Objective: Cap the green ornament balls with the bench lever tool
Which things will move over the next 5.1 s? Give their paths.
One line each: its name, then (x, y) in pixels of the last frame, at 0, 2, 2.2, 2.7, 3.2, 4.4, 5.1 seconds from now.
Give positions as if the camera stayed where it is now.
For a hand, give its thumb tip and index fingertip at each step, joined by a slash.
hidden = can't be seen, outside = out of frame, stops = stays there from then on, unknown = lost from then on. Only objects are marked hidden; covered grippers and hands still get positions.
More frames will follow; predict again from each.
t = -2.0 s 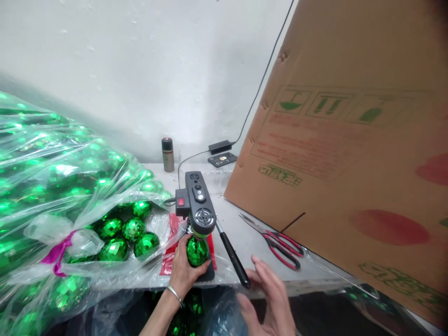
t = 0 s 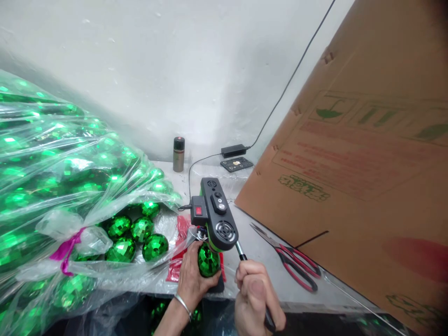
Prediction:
black-handled lever of the bench press tool: (256, 290) hidden (254, 282) (260, 287) (264, 282) stops
green faceted ornament ball: (155, 247) (155, 247) (159, 246) (172, 246) (199, 256) (191, 244) (201, 255)
left hand: (211, 268)/(202, 243) (144, 256)/(162, 239) (148, 259)/(167, 233) (164, 240)/(170, 232) (205, 266)/(188, 240) (191, 244)/(186, 230) (204, 264)/(193, 239)

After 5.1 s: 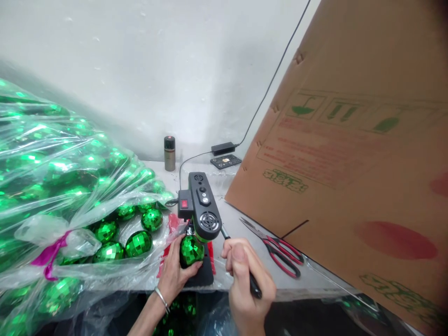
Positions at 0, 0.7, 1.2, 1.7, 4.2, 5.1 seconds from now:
black-handled lever of the bench press tool: (243, 266) (241, 273) (240, 277) (240, 277) hidden (239, 269)
green faceted ornament ball: (192, 250) (197, 254) (197, 255) (197, 256) (201, 251) hidden
green faceted ornament ball: (139, 245) (139, 245) (139, 245) (139, 245) (139, 245) (151, 237)
left hand: (195, 259)/(185, 236) (203, 267)/(192, 238) (202, 268)/(192, 238) (202, 267)/(192, 239) (208, 272)/(195, 236) (156, 237)/(146, 226)
right hand: (235, 248)/(225, 272) (234, 258)/(224, 280) (232, 264)/(223, 284) (233, 265)/(221, 283) unknown

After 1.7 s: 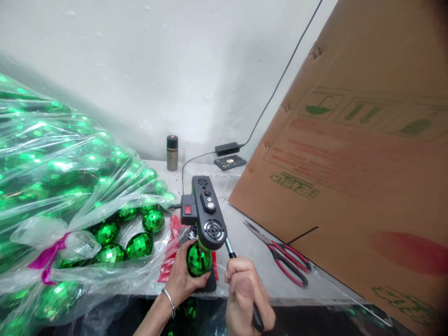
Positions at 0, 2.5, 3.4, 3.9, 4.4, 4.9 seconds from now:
black-handled lever of the bench press tool: (246, 290) hidden (246, 283) (250, 277) (250, 280) (250, 284)
green faceted ornament ball: (139, 247) (139, 247) (151, 240) (180, 260) (193, 260) (199, 258)
left hand: (204, 272)/(194, 242) (210, 277)/(196, 238) (157, 240)/(147, 228) (176, 260)/(172, 247) (198, 270)/(185, 246) (204, 270)/(193, 242)

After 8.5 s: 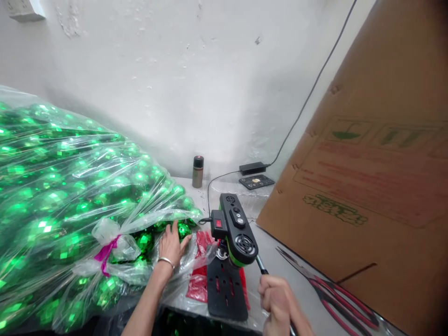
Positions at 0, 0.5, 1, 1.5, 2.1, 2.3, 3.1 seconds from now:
black-handled lever of the bench press tool: hidden (280, 305) (282, 308) (287, 297) (286, 301) (287, 302) (282, 316)
green faceted ornament ball: (182, 231) (188, 247) (190, 249) (213, 274) (226, 284) (229, 280) (229, 277)
left hand: (185, 236)/(178, 223) (190, 254)/(188, 241) (192, 244)/(184, 239) (207, 278)/(198, 260) (231, 304)/(212, 268) (232, 301)/(216, 266) (233, 295)/(219, 262)

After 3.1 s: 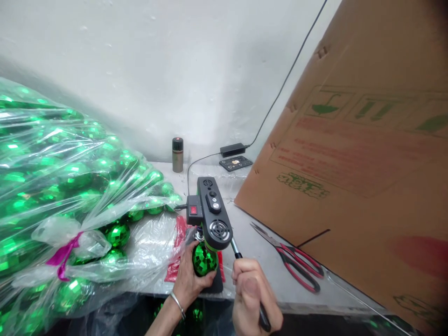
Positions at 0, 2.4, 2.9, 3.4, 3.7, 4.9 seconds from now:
black-handled lever of the bench press tool: (252, 292) hidden hidden (249, 282) (251, 286) (254, 284)
green faceted ornament ball: (118, 234) (118, 234) (118, 234) (122, 231) (142, 233) (202, 257)
left hand: (211, 271)/(199, 243) (216, 273)/(202, 239) (166, 281)/(166, 262) (137, 238)/(130, 221) (135, 230)/(144, 225) (208, 268)/(198, 240)

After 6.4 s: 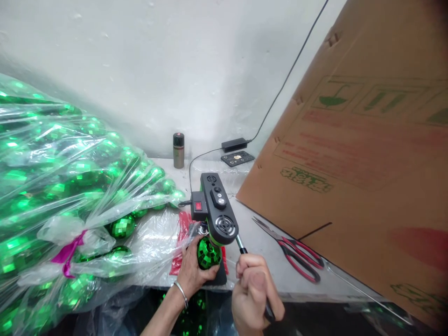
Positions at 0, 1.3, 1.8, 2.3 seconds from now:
black-handled lever of the bench press tool: (257, 285) (257, 283) (253, 272) (254, 275)
right hand: (254, 268)/(239, 292) (252, 267)/(239, 291) (249, 258)/(242, 284) (246, 261)/(241, 285)

